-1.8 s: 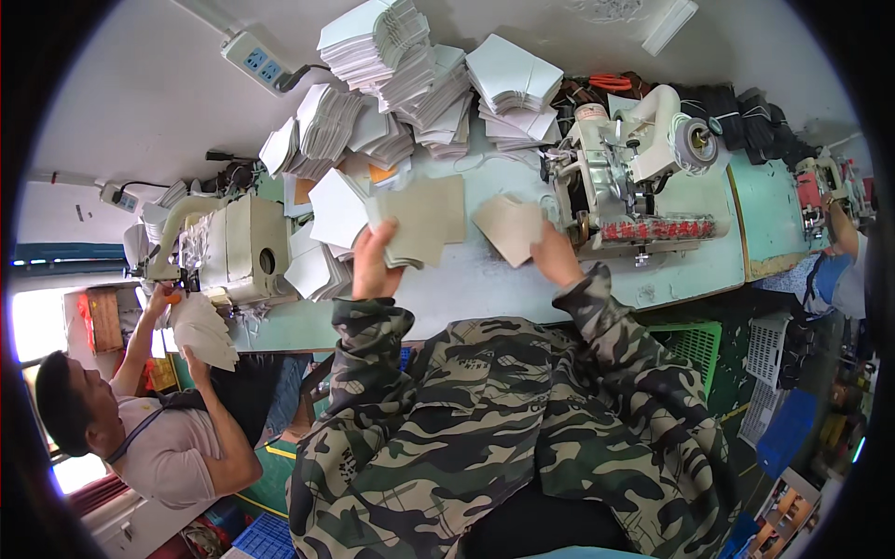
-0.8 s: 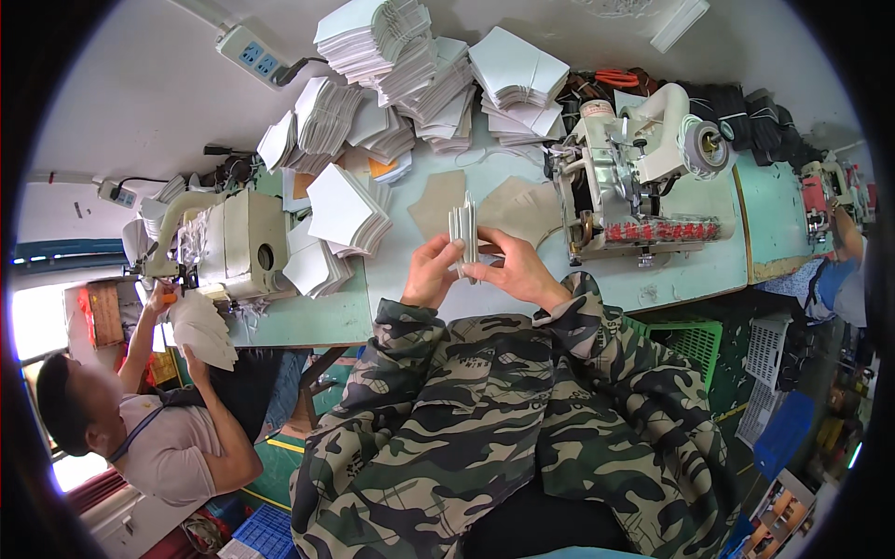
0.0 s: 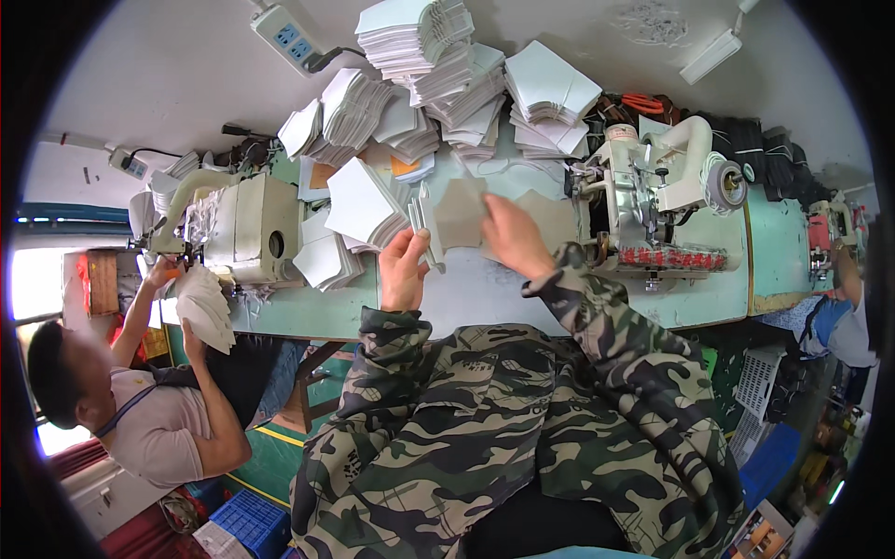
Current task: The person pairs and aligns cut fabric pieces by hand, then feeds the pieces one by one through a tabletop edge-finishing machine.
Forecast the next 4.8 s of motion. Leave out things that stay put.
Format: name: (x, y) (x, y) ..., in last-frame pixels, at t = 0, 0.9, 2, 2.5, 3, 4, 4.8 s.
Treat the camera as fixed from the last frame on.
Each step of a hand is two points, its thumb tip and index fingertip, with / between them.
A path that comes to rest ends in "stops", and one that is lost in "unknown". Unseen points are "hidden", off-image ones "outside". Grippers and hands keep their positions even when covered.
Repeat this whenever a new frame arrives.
thin stack of white and beige fabric pieces: (425, 226) (472, 235) (467, 233) (432, 230) (518, 233) hidden hidden
thick stack of white and beige fabric pieces: (364, 204) (364, 204) (364, 204) (364, 204) (364, 204) (366, 207) (438, 312)
left hand: (424, 234)/(431, 230) (464, 237)/(473, 240) (455, 236)/(466, 238) (443, 257)/(426, 243) (503, 260)/(484, 249) (360, 217)/(339, 226) (420, 326)/(428, 265)
right hand: (483, 210)/(484, 197) (508, 259)/(524, 226) (479, 255)/(474, 236) (453, 250)/(459, 247) (544, 222)/(565, 196) (447, 254)/(457, 230) (458, 297)/(448, 223)

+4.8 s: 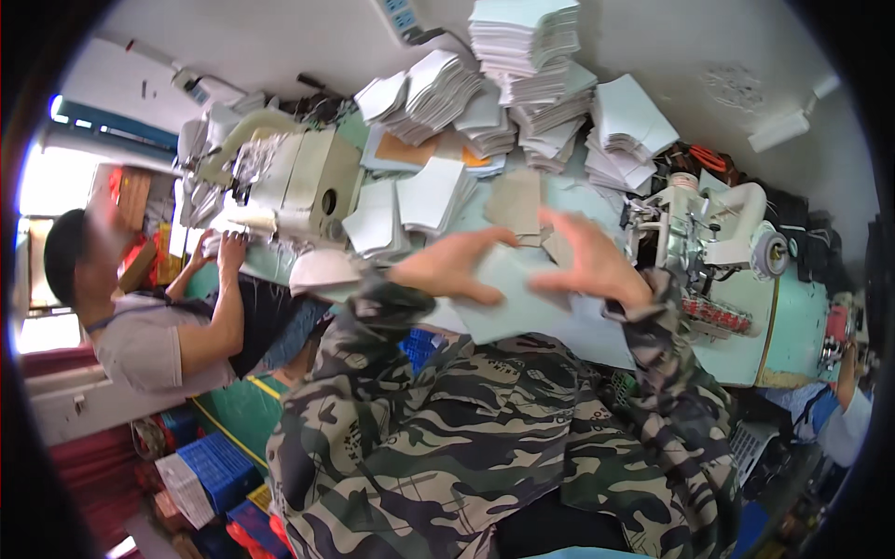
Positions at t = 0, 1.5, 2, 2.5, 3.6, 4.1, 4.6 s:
thick stack of white and beige fabric pieces: (509, 293) (725, 467) (692, 469) (605, 401) (574, 251) (579, 255) (576, 247)
left hand: (494, 301)/(513, 246) (738, 453)/(742, 450) (726, 471)/(732, 445) (598, 391)/(603, 372) (580, 258)/(587, 250) (585, 262)/(591, 253) (584, 260)/(585, 246)
right hand: (537, 282)/(541, 212) (738, 484)/(728, 458) (692, 457)/(704, 432) (629, 426)/(614, 377) (585, 295)/(591, 265) (593, 305)/(594, 268) (590, 292)/(593, 264)

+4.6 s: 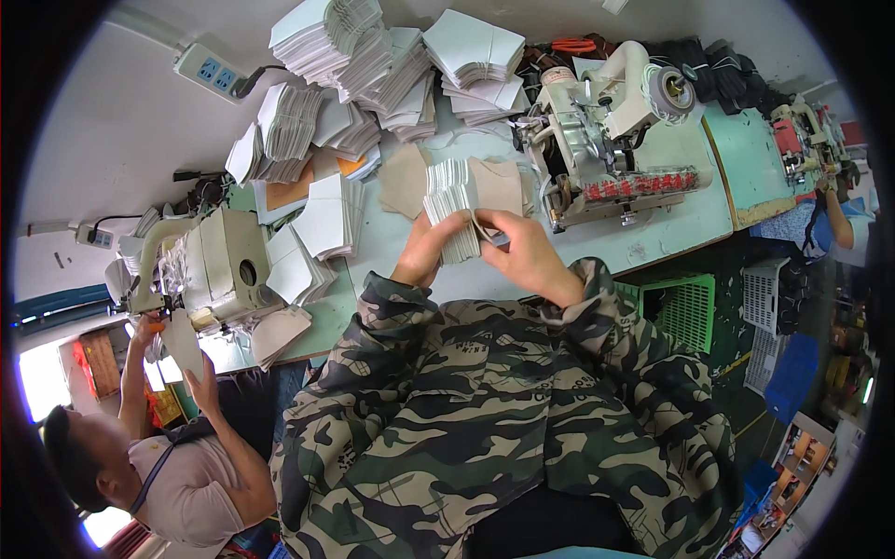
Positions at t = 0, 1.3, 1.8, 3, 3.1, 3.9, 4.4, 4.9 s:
thick stack of white and beige fabric pieces: (452, 208) (411, 211) (435, 206) (369, 212) (377, 214) (406, 225) stops
left hand: (462, 218)/(464, 201) (420, 234)/(420, 218) (450, 239)/(427, 208) (392, 243)/(377, 221) (400, 243)/(380, 217) (418, 252)/(412, 232) stops
right hand: (485, 245)/(476, 215) (438, 256)/(441, 214) (459, 224)/(450, 216) (389, 229)/(393, 224) (399, 228)/(399, 225) (434, 260)/(421, 240) stops

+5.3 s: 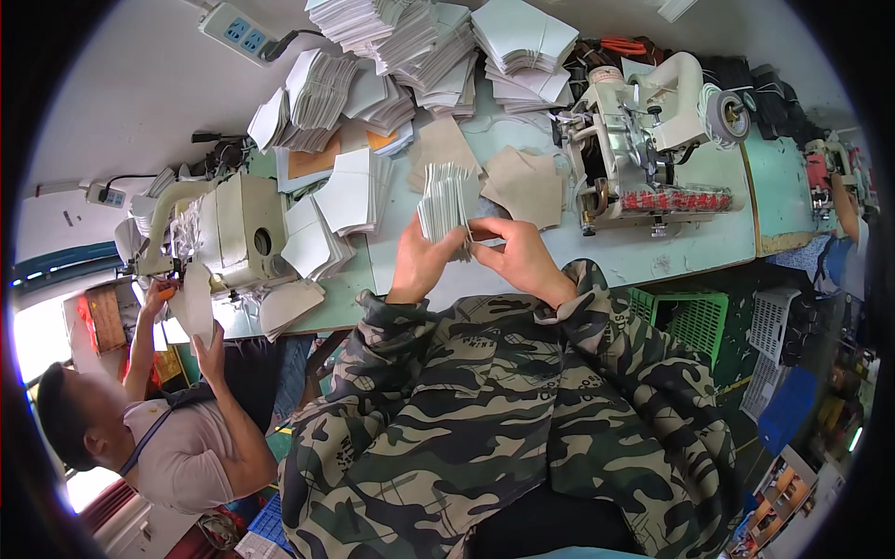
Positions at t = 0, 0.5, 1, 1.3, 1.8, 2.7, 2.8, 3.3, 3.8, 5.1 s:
thick stack of white and beige fabric pieces: (447, 205) (450, 206) (393, 199) (469, 229) (509, 227) (465, 200) (461, 199) (390, 202) (404, 205) (440, 192)
left hand: (458, 232)/(448, 214) (460, 241)/(459, 222) (387, 229)/(386, 205) (452, 257)/(457, 222) (491, 230)/(489, 201) (474, 221)/(481, 201) (468, 215)/(476, 199) (404, 234)/(403, 204) (438, 243)/(413, 206) (428, 206)/(453, 202)
right hand: (473, 248)/(467, 227) (474, 246)/(474, 228) (560, 216)/(576, 200) (511, 233)/(509, 207) (525, 238)/(503, 219) (485, 236)/(491, 197) (493, 227)/(491, 201) (440, 179)/(440, 152) (427, 231)/(425, 222) (460, 227)/(466, 186)

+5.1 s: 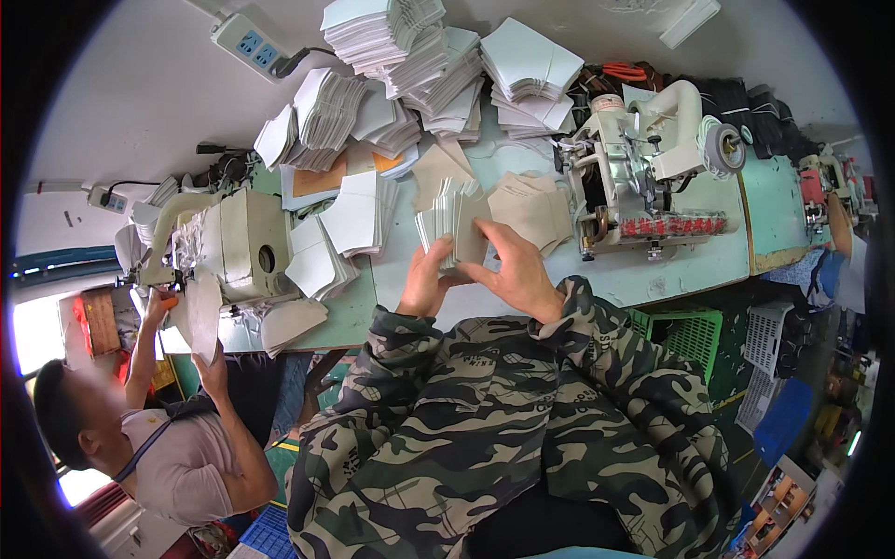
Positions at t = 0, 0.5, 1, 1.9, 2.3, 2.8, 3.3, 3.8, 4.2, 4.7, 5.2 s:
thick stack of white and beige fabric pieces: (453, 224) (381, 227) (415, 214) (454, 213) (527, 311) (577, 312) (658, 322) (637, 303) (563, 318) (551, 280) (500, 214)
left hand: (442, 237)/(464, 232) (379, 241)/(393, 225) (419, 237)/(427, 224) (457, 237)/(459, 222) (493, 270)/(502, 282) (565, 267)/(573, 279) (673, 271)/(664, 263) (659, 262)/(650, 251) (585, 276)/(586, 250) (507, 235)/(560, 278) (495, 232)/(514, 217)
right hand: (472, 258)/(479, 219) (460, 207)/(455, 179) (435, 255)/(437, 240) (481, 265)/(474, 241) (545, 329)/(549, 294) (573, 324)/(574, 300) (659, 325)/(648, 290) (626, 296)/(617, 278) (559, 311)/(550, 281) (566, 302)/(539, 270) (516, 272)/(520, 213)

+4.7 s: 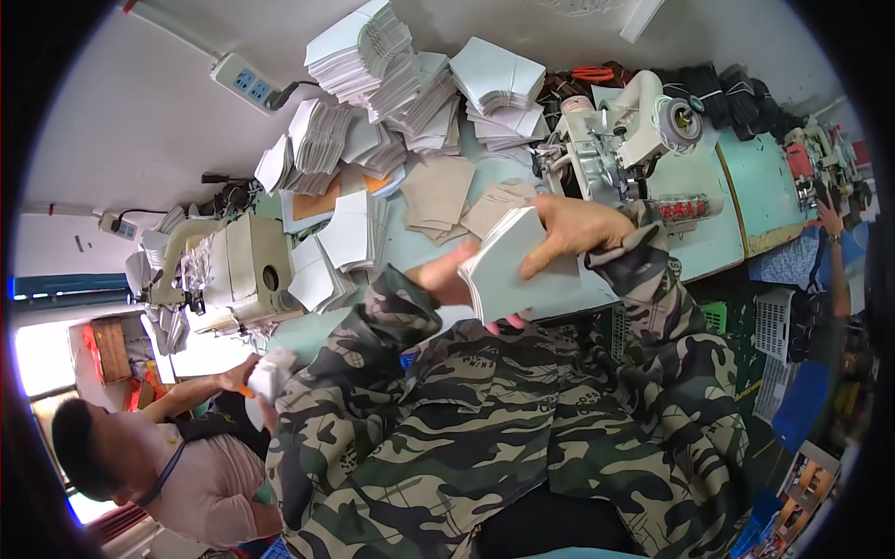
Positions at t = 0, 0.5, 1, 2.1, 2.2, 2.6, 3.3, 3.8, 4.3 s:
thick stack of white and beige fabric pieces: (515, 268) (463, 213) (467, 215) (459, 208) (454, 215) (376, 229) (436, 229) (412, 229) (382, 226)
left hand: (465, 229)/(528, 268) (460, 231)/(481, 217) (471, 232)/(484, 220) (481, 234)/(477, 223) (467, 240)/(470, 229) (374, 249)/(392, 231) (435, 241)/(450, 231) (409, 239)/(427, 231) (391, 247)/(400, 245)
right hand: (529, 286)/(503, 260) (480, 264)/(481, 211) (490, 262)/(482, 218) (486, 251)/(482, 234) (488, 247)/(484, 234) (528, 237)/(540, 214) (444, 275)/(451, 228) (447, 236)/(442, 214) (406, 259)/(410, 242)

